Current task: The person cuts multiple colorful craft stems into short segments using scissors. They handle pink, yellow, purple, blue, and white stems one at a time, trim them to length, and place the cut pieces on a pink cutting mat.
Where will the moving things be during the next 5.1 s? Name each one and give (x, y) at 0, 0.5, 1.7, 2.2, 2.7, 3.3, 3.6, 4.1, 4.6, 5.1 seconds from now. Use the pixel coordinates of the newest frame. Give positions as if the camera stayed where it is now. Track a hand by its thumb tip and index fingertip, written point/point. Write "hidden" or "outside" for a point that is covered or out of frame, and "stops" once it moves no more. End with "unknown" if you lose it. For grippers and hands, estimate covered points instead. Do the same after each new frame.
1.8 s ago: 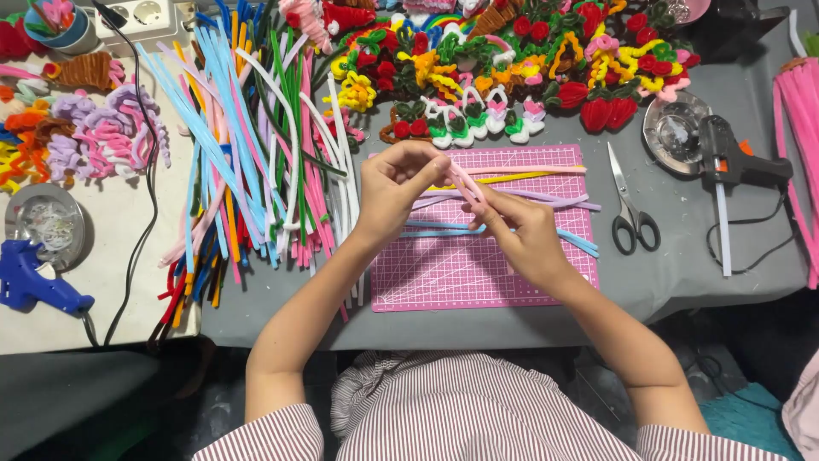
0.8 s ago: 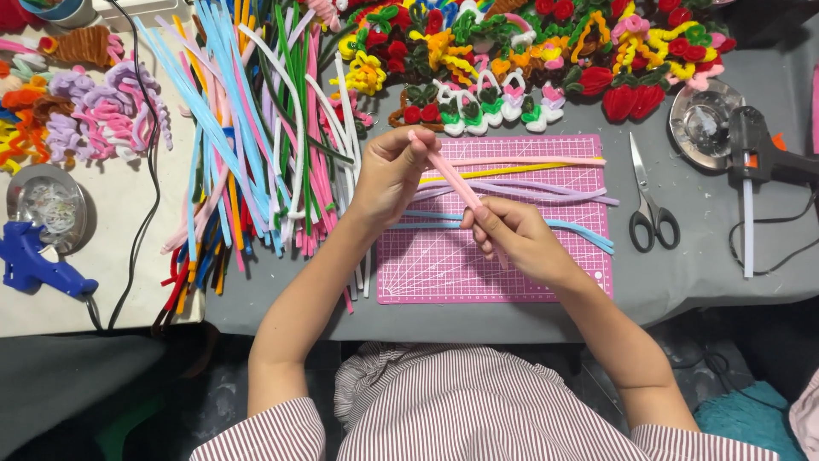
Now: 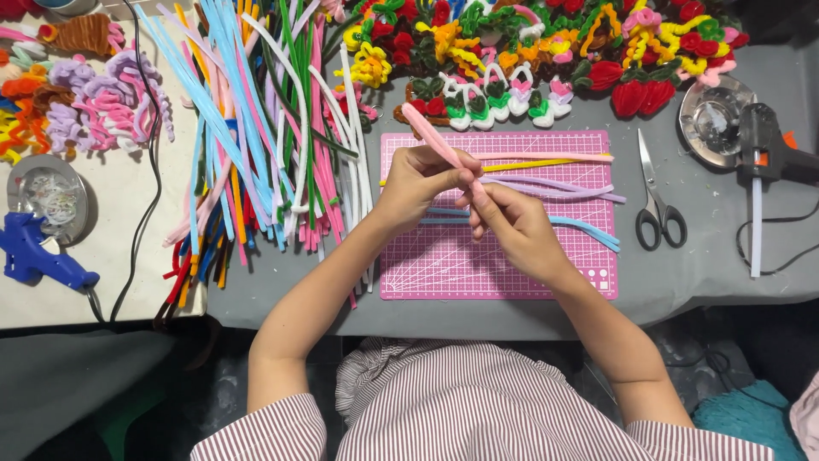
light pink pipe cleaner: (443, 149) (460, 156) (472, 205) (497, 187) (620, 180) (579, 153) (549, 169) (541, 227) (523, 237) (439, 238)
black-handled scissors: (655, 200) (655, 200) (504, 243) (537, 227) (637, 236) (634, 282) (570, 256) (563, 233) (581, 236) (719, 214)
left hand: (473, 174)/(474, 160) (480, 172)/(476, 160) (494, 209)/(487, 206) (528, 196)/(525, 191) (652, 196)/(645, 188) (583, 200)/(584, 196) (542, 214)/(538, 215) (515, 255)/(523, 257) (497, 253)/(503, 254) (416, 255)/(417, 236)
right hand: (477, 189)/(461, 209) (579, 201)/(578, 177) (506, 299)/(468, 276) (521, 261)/(501, 269) (632, 247)/(588, 273) (666, 335)/(589, 321) (585, 308)/(542, 298) (604, 271)/(530, 287) (585, 275)/(559, 288) (678, 241)/(685, 239)

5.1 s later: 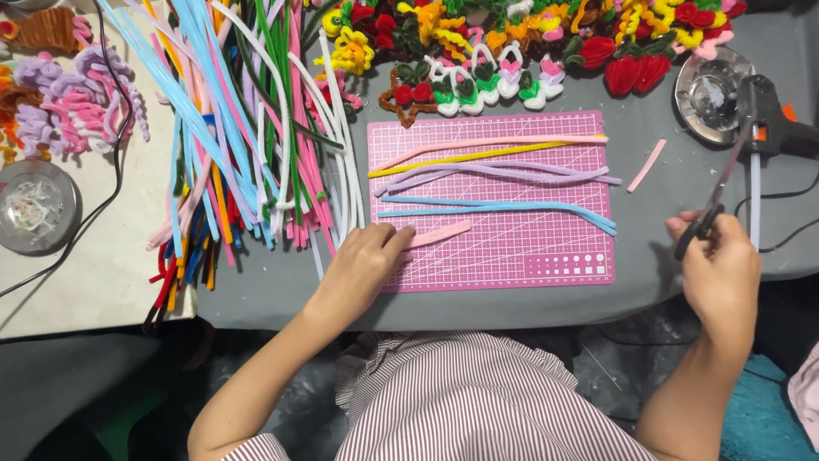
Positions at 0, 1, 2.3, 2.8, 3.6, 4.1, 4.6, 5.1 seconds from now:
light pink pipe cleaner: (429, 237) (431, 215) (439, 203) (439, 203) (439, 203) (441, 186) stops
light pink pipe cleaner: (489, 141) (480, 143) (386, 112) (249, 105) (269, 130) stops
yellow pipe cleaner: (473, 155) (473, 155) (473, 155) (473, 155) (482, 137) (495, 220) (495, 270) (490, 278)
left hand: (408, 251)/(408, 232) (409, 218)/(418, 217) (418, 210)/(424, 206) (421, 209)/(423, 201) (436, 210)/(438, 205) (402, 185)/(408, 178) (380, 250)/(388, 241) (374, 277)/(378, 277)
right hand: (675, 226)/(681, 224) (533, 143)/(523, 138) (406, 141)/(400, 136) (239, 105)/(256, 101) (526, 130)/(530, 128) (533, 210)/(527, 200) (442, 264)/(439, 248) (428, 279)/(422, 273)

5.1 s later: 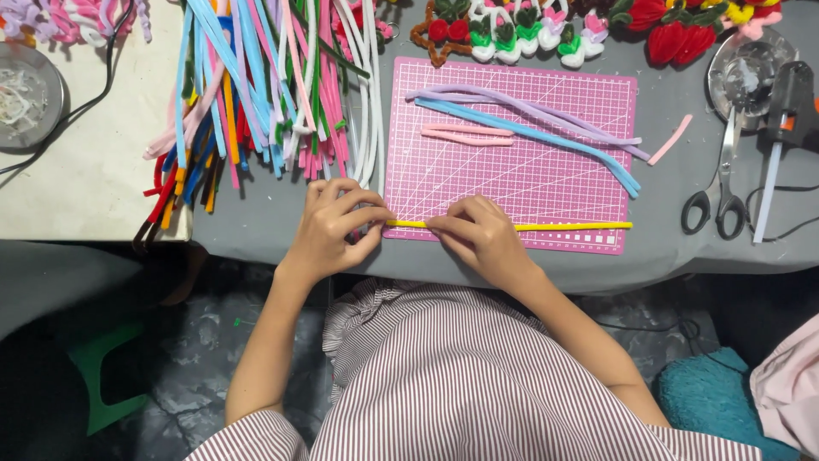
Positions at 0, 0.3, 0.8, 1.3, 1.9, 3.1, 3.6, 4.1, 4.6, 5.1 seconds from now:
yellow pipe cleaner: (512, 227) (515, 229) (517, 232) (520, 230) (520, 229) (526, 220) (545, 220) (515, 214) (513, 147) (519, 121)
left hand: (384, 219)/(389, 220) (391, 229)/(388, 227) (394, 228)/(388, 228) (395, 225)/(391, 225) (394, 225)/(391, 225) (470, 214)/(477, 213) (505, 239)/(508, 229) (515, 210)/(513, 200) (492, 127)/(478, 121) (534, 136)/(543, 115)
right hand: (437, 230)/(432, 223) (440, 233)/(434, 226) (471, 238)/(466, 235) (477, 236)/(475, 232) (483, 232)/(476, 231) (486, 220)/(491, 220) (503, 224)/(507, 225) (512, 200)/(506, 204) (539, 172)/(526, 162) (553, 157)/(540, 153)

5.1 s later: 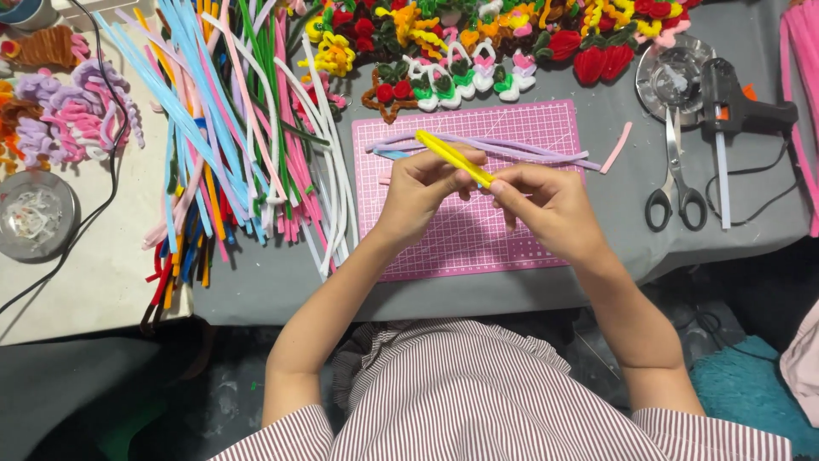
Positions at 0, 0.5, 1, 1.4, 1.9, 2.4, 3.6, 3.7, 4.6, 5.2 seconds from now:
yellow pipe cleaner: (457, 160) (424, 143) (426, 148) (433, 197) (493, 166) (588, 143) (453, 169) (453, 172) (482, 203) (420, 211)
black-handled scissors: (674, 177) (672, 180) (652, 270) (469, 228) (521, 200) (598, 193) (517, 237) (511, 235) (495, 207) (612, 182)
left hand: (472, 171)/(478, 150) (417, 138)/(427, 126) (412, 153)/(412, 139) (433, 199)/(430, 183) (496, 167)/(493, 157) (594, 139)/(588, 136) (456, 195)/(468, 177) (455, 195)/(467, 182) (475, 223)/(484, 215) (409, 220)/(407, 202)
right hand: (496, 185)/(484, 183) (658, 211)/(691, 209) (679, 353)/(570, 276) (484, 304)/(446, 265) (520, 246)/(497, 246) (597, 202)/(562, 236) (567, 290)/(527, 294) (558, 283)/(522, 289) (558, 241)/(494, 275) (605, 233)/(584, 242)

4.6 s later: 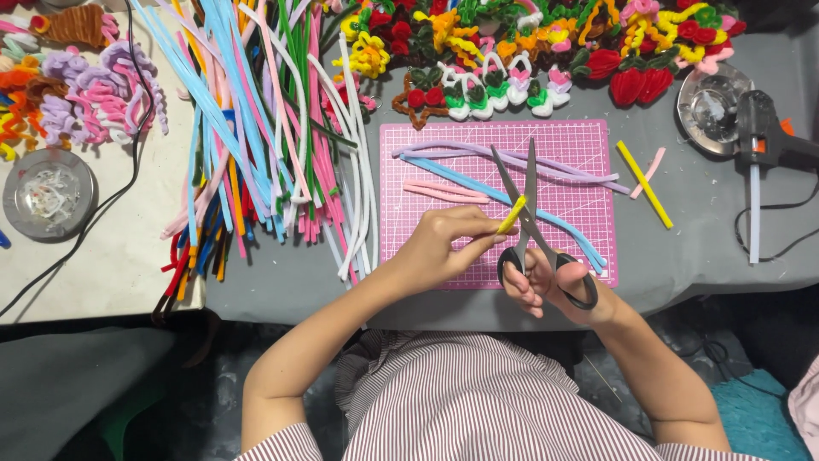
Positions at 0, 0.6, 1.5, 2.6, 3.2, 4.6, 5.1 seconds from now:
light pink pipe cleaner: (445, 192) (445, 192) (445, 192) (436, 165) (430, 147) stops
yellow pipe cleaner: (511, 218) (442, 219) (444, 214) (435, 183) (445, 168) (426, 169) (426, 169)
black-handled scissors: (527, 224) (648, 205) (559, 193) (569, 201) (624, 195) (718, 206) (718, 206)
purple pipe cleaner: (509, 154) (509, 154) (502, 152) (532, 162) (599, 196) stops
purple pipe cleaner: (516, 163) (516, 163) (508, 159) (531, 167) (592, 194) (589, 190) (590, 182)
light blue pipe cleaner: (503, 197) (503, 197) (490, 171) (518, 164) (579, 208) (572, 196) (560, 203)
light blue pipe cleaner: (502, 201) (502, 201) (490, 174) (521, 161) (593, 202) (586, 198) (586, 185)
left hand: (502, 237)/(512, 230) (430, 227)/(430, 208) (438, 219)/(442, 207) (427, 183)/(430, 178) (454, 192)/(458, 181) (558, 217)/(590, 201) (578, 221)/(564, 199)
right hand: (590, 264)/(515, 290) (637, 259)/(609, 265) (567, 204)/(581, 194) (593, 226)/(602, 208) (612, 224)/(629, 226) (598, 205)/(604, 207) (595, 199)/(599, 204)

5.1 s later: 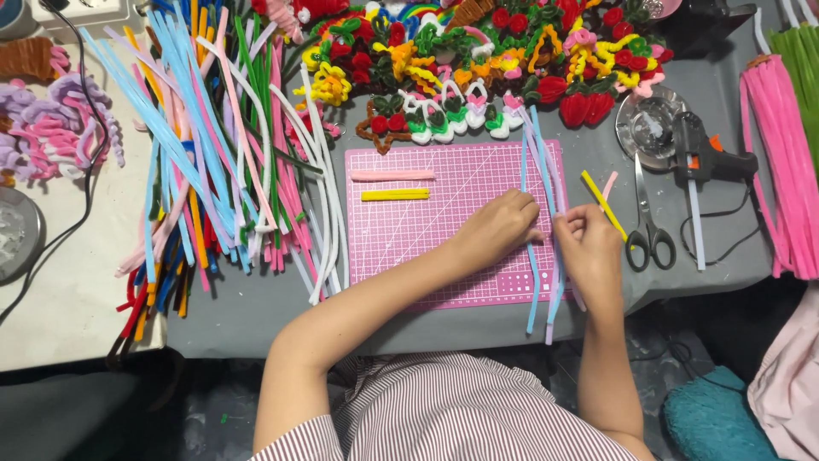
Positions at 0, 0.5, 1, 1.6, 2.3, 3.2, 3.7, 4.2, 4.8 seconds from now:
purple pipe cleaner: (559, 205) (559, 205) (561, 175) (553, 147) (167, 61) (178, 84) (178, 84) (178, 84) hidden
purple pipe cleaner: (553, 205) (615, 190) (546, 194) (548, 201) (557, 211) (680, 141) (723, 170) (737, 341) (479, 294)
light blue pipe cleaner: (527, 224) (517, 238) (536, 206) (514, 207) (242, 108) (236, 166) stops
light blue pipe cleaner: (550, 205) (608, 187) (529, 162) (536, 182) (555, 204) (598, 183) (567, 212) (574, 241) (540, 245)
left hand: (546, 239)/(532, 219) (521, 221)/(522, 164) (549, 179)/(555, 187) (540, 149)/(546, 179) (270, 120)/(194, 82) (402, 200)/(364, 140) (560, 223)/(570, 199) (549, 193)/(582, 169) (368, 298)/(376, 289)
right hand: (559, 218)/(564, 223) (611, 201)/(604, 198) (554, 201)/(543, 188) (522, 222)/(539, 178) (553, 196)/(553, 183) (691, 136)/(686, 134) (729, 163)/(716, 167) (790, 348)/(746, 336) (429, 297)/(428, 293)

